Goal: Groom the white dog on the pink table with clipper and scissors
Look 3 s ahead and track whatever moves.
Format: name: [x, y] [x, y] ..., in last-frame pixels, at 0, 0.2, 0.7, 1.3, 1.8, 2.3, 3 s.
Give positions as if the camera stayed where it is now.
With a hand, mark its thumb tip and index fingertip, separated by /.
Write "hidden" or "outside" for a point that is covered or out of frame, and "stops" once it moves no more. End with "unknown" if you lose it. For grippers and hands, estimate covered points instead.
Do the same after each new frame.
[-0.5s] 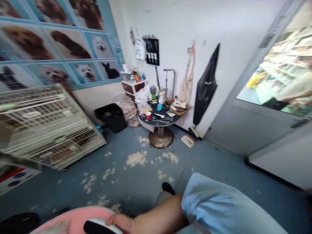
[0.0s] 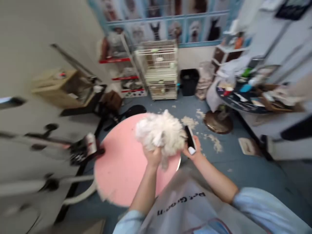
white and black hair clipper: [190, 140] [189, 141] [196, 158] [185, 153] [177, 148] [182, 145] [179, 153]
white fluffy dog: [161, 132] [158, 135] [157, 138] [154, 141] [151, 141] stops
left hand: [159, 141]/[153, 134] [158, 143]/[152, 135] [169, 140]/[169, 141] [172, 144]/[169, 148] [167, 146]/[168, 149] unknown
right hand: [189, 136]/[187, 136] [190, 137]/[188, 135] [187, 163]/[186, 156] [178, 155]/[177, 150] [173, 149]/[172, 148] [178, 148]/[180, 146] [171, 154]/[176, 148]

